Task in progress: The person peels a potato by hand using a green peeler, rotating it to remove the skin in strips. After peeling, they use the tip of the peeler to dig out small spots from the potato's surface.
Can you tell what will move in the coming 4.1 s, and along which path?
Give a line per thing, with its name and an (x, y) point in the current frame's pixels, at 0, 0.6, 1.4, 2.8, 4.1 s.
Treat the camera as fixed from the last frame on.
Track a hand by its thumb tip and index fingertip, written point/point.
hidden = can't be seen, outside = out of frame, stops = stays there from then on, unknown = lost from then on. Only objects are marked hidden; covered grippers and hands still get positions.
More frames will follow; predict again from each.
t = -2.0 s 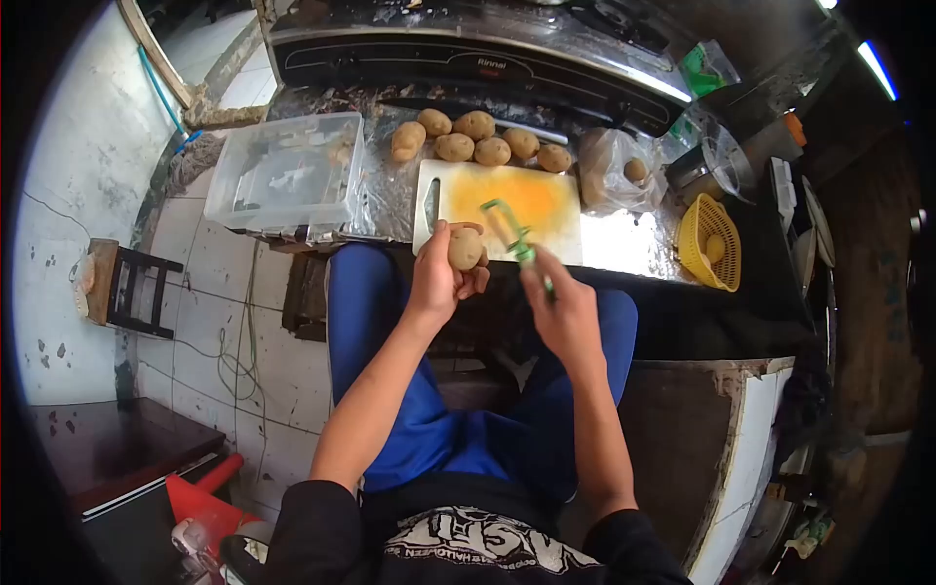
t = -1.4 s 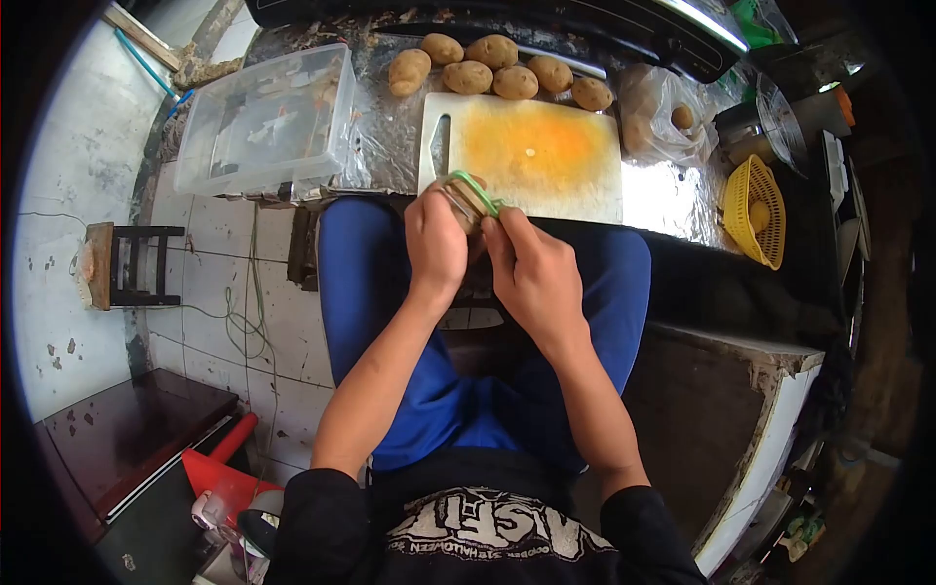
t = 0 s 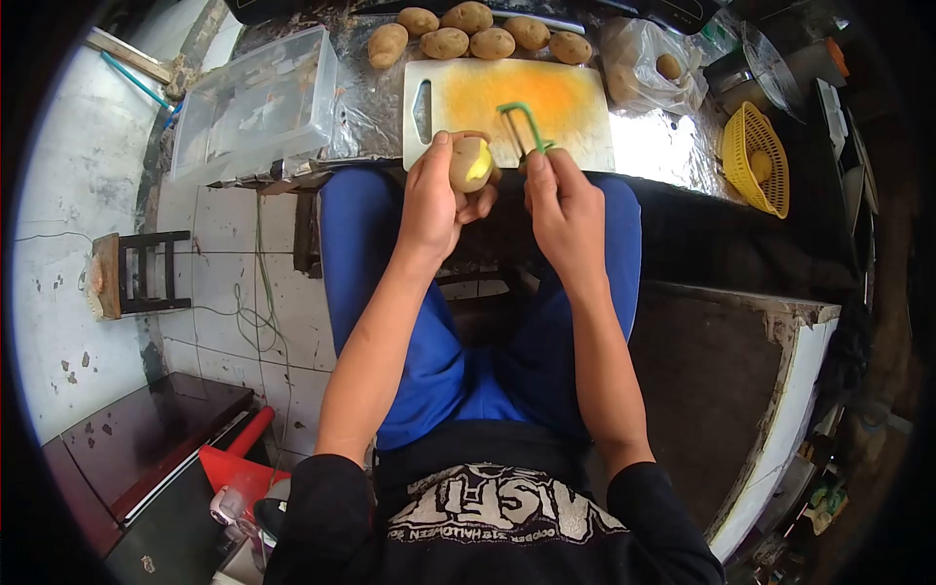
green peeler: (526, 137) (466, 164) (529, 148) (558, 158) (550, 147)
left hand: (443, 136)/(488, 141) (436, 146)/(472, 150) (443, 137)/(484, 152) (435, 144)/(472, 164) (440, 142)/(487, 162)
right hand: (529, 160)/(535, 178) (478, 188)/(496, 195) (503, 171)/(535, 185) (532, 166)/(564, 201) (541, 161)/(560, 198)

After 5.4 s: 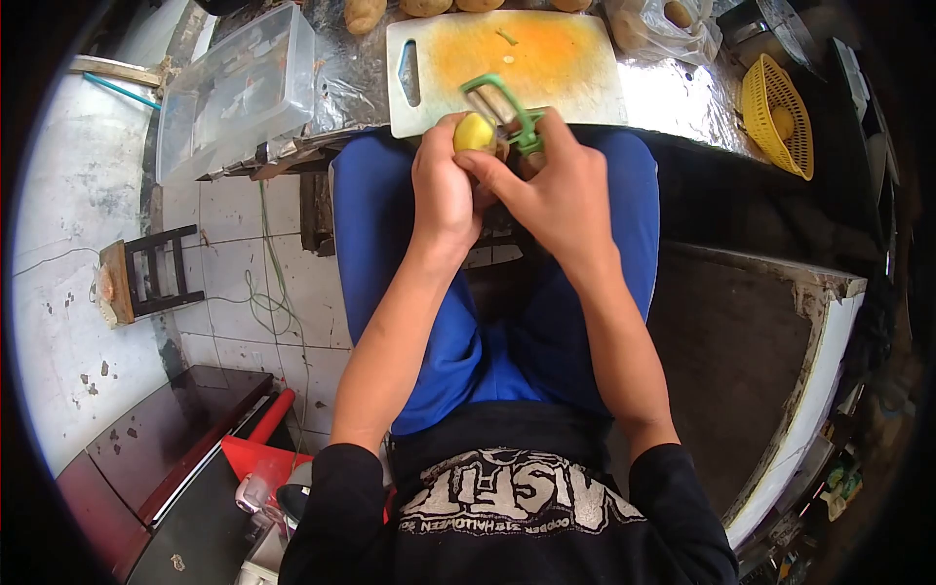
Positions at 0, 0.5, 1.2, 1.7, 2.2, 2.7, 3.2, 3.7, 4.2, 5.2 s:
potato: (474, 137) (465, 137) (456, 127) (422, 119) (412, 119) (414, 119) (422, 112) (430, 117) (458, 126) (454, 132)
green peeler: (509, 117) (515, 117) (478, 149) (498, 29) (492, 30) (519, 120) (431, 114) (458, 85) (483, 67) (472, 118)
left hand: (451, 116)/(489, 118) (445, 121)/(481, 121) (426, 115)/(463, 124) (393, 102)/(434, 97) (380, 101)/(429, 92) (382, 97)/(442, 99) (392, 104)/(429, 99) (386, 105)/(436, 95) (411, 107)/(472, 98) (415, 101)/(485, 113)
right hand: (475, 152)/(528, 152) (485, 148)/(508, 145) (470, 177)/(479, 143) (509, 50)/(522, 41) (508, 46)/(518, 44) (514, 140)/(529, 140) (440, 140)/(476, 152) (461, 112)/(492, 138) (489, 89)/(511, 116) (490, 130)/(514, 154)

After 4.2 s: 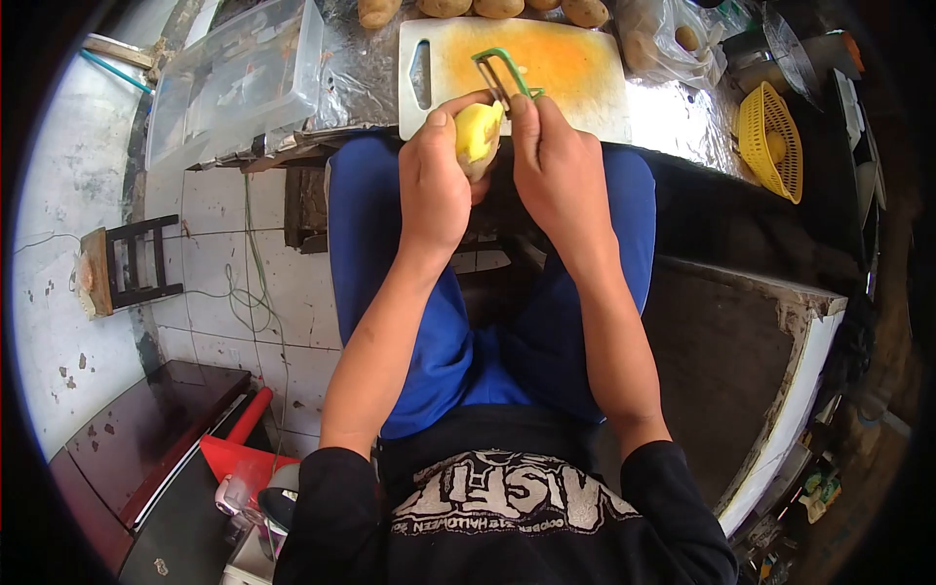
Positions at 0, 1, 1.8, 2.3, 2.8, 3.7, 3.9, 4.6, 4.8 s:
green peeler: (507, 79) (492, 129) (493, 101) (558, 100) (559, 122) (572, 99) (606, 116) (473, 136) (514, 102)
left hand: (431, 112)/(492, 109) (433, 105)/(502, 124) (427, 110)/(487, 126) (441, 115)/(494, 133) (444, 110)/(479, 126) (447, 117)/(498, 129) (434, 112)/(491, 122) (429, 111)/(495, 116) (455, 119)/(517, 144)
right hand: (513, 102)/(529, 130) (511, 144)/(529, 168) (505, 123)/(525, 158) (538, 110)/(562, 156) (522, 140)/(558, 171) (563, 108)/(578, 150) (575, 120)/(598, 166) (491, 153)/(516, 185) (530, 116)/(540, 152)

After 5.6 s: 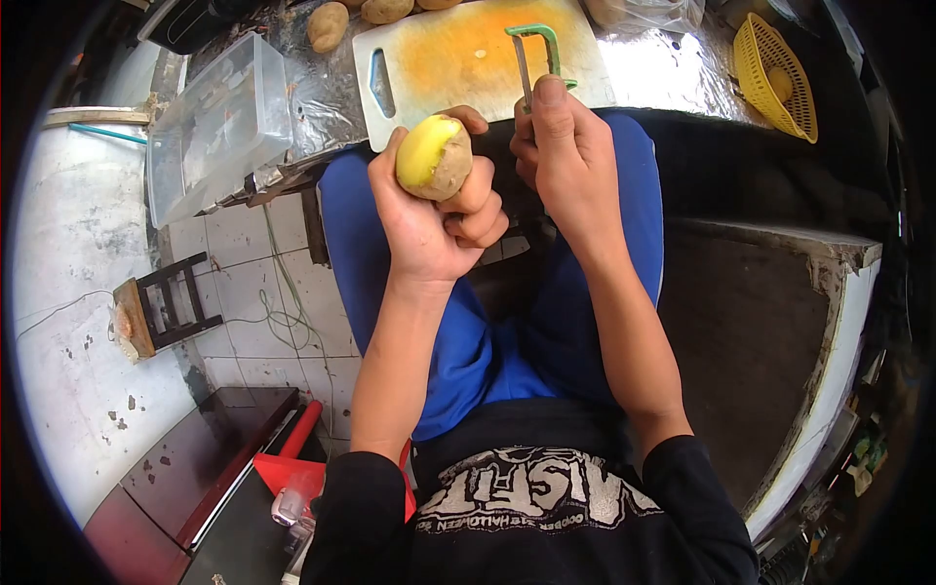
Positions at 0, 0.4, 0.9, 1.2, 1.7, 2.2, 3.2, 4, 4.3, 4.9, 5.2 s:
potato: (434, 158) (438, 160) (433, 202) (433, 233) (468, 272) (449, 274) (454, 264) (416, 235) (413, 238) (365, 253) (361, 262)
green peeler: (538, 67) (528, 69) (558, 90) (575, 95) (592, 103) (599, 107) (577, 95) (570, 112) (574, 114) (488, 253) (489, 268)
left hand: (389, 127)/(474, 126) (388, 133)/(488, 114) (371, 152)/(505, 95) (342, 177)/(522, 141) (300, 230)/(524, 160) (281, 249)/(525, 164) (293, 235)/(530, 154) (339, 173)/(494, 225) (331, 173)/(494, 228) (265, 207)/(438, 217) (240, 227)/(429, 233)
right hand: (544, 77)/(524, 136) (517, 90)/(508, 148) (548, 134)/(506, 151) (568, 149)/(508, 163) (564, 158)/(530, 188) (534, 206)/(546, 181) (563, 144)/(525, 175) (542, 212)/(518, 183) (541, 199)/(520, 193) (491, 254)/(512, 226) (491, 264)/(514, 230)

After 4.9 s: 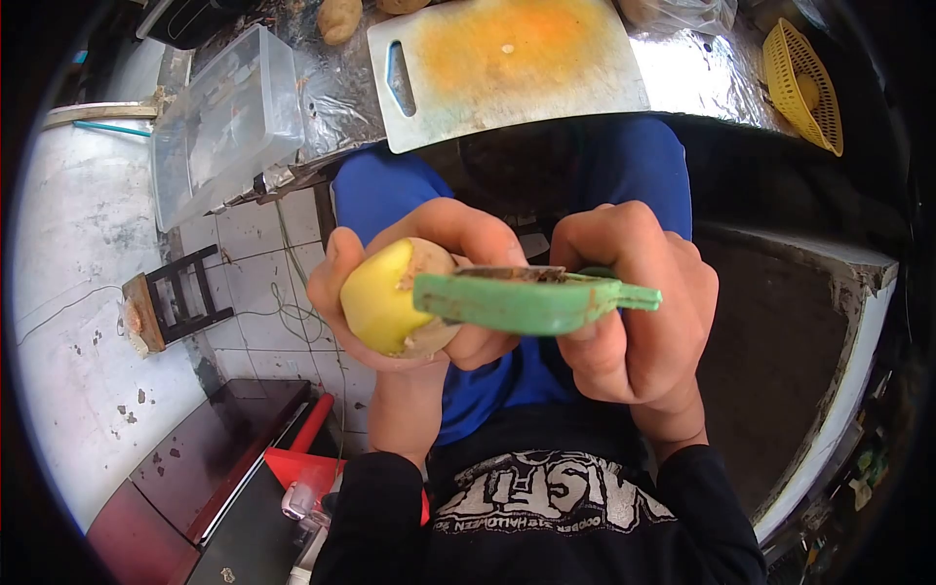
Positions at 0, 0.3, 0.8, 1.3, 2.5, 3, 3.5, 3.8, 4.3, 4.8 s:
potato: (398, 297) (392, 304) (392, 310) (397, 311) (388, 307) (358, 397) (398, 525) (404, 527) (403, 497) (431, 510)
green peeler: (538, 300) (539, 316) (524, 328) (514, 328) (544, 355) (705, 251) (682, 452) (624, 489) (601, 506) (608, 491)
left hand: (276, 234)/(487, 263) (248, 257)/(472, 276) (253, 264)/(462, 283) (249, 274)/(462, 288) (240, 266)/(473, 265) (297, 342)/(423, 411) (285, 480)/(451, 537) (301, 466)/(454, 541) (331, 434)/(442, 518) (328, 459)/(480, 513)
right hand: (549, 313)/(561, 262) (548, 323)/(563, 266) (536, 327)/(557, 268) (529, 327)/(555, 266) (507, 350)/(562, 269) (645, 347)/(595, 273) (560, 548)/(581, 438) (510, 562)/(534, 508) (509, 574)/(521, 531) (529, 548)/(541, 487)

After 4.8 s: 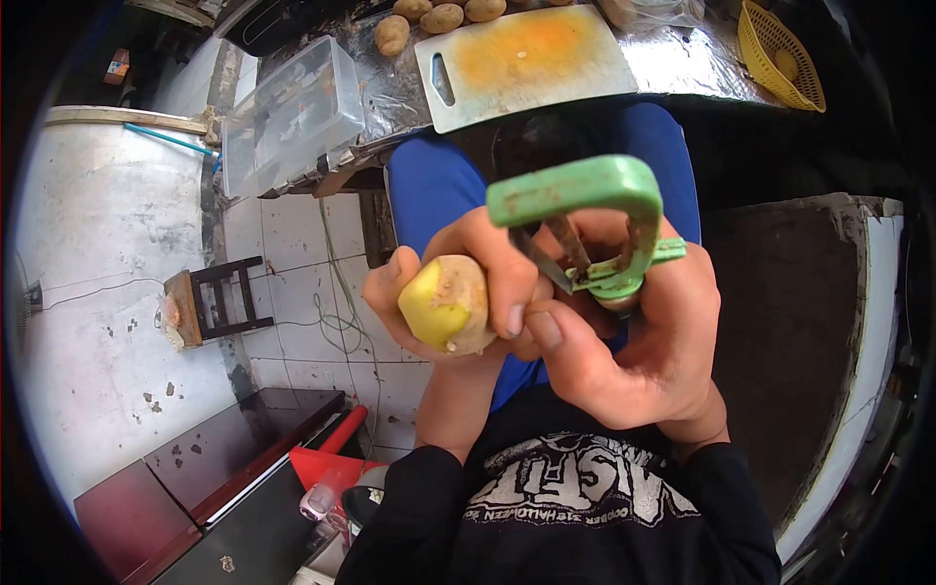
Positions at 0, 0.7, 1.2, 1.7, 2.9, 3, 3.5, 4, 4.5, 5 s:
potato: (446, 304) (454, 306) (454, 248) (465, 242) (515, 208) (508, 204) (491, 205) (486, 229) (479, 210) (471, 216)
green peeler: (595, 234) (622, 232) (604, 222) (616, 200) (581, 180) (549, 196) (502, 232) (520, 183) (476, 245) (466, 230)
left hand: (369, 241)/(491, 309) (355, 255)/(496, 314) (439, 220)/(486, 268) (420, 193)/(479, 255) (466, 178)/(540, 181) (457, 184)/(528, 173) (445, 191)/(507, 167) (414, 215)/(469, 166) (426, 204)/(485, 172) (448, 209)/(476, 184)
right hand: (538, 337)/(537, 233) (524, 337)/(554, 250) (534, 313)/(520, 260) (545, 303)/(556, 239) (579, 220)/(581, 204) (560, 220)/(579, 226) (516, 249)/(544, 251) (521, 213)/(551, 221) (496, 263)/(526, 263) (487, 251)/(518, 255)

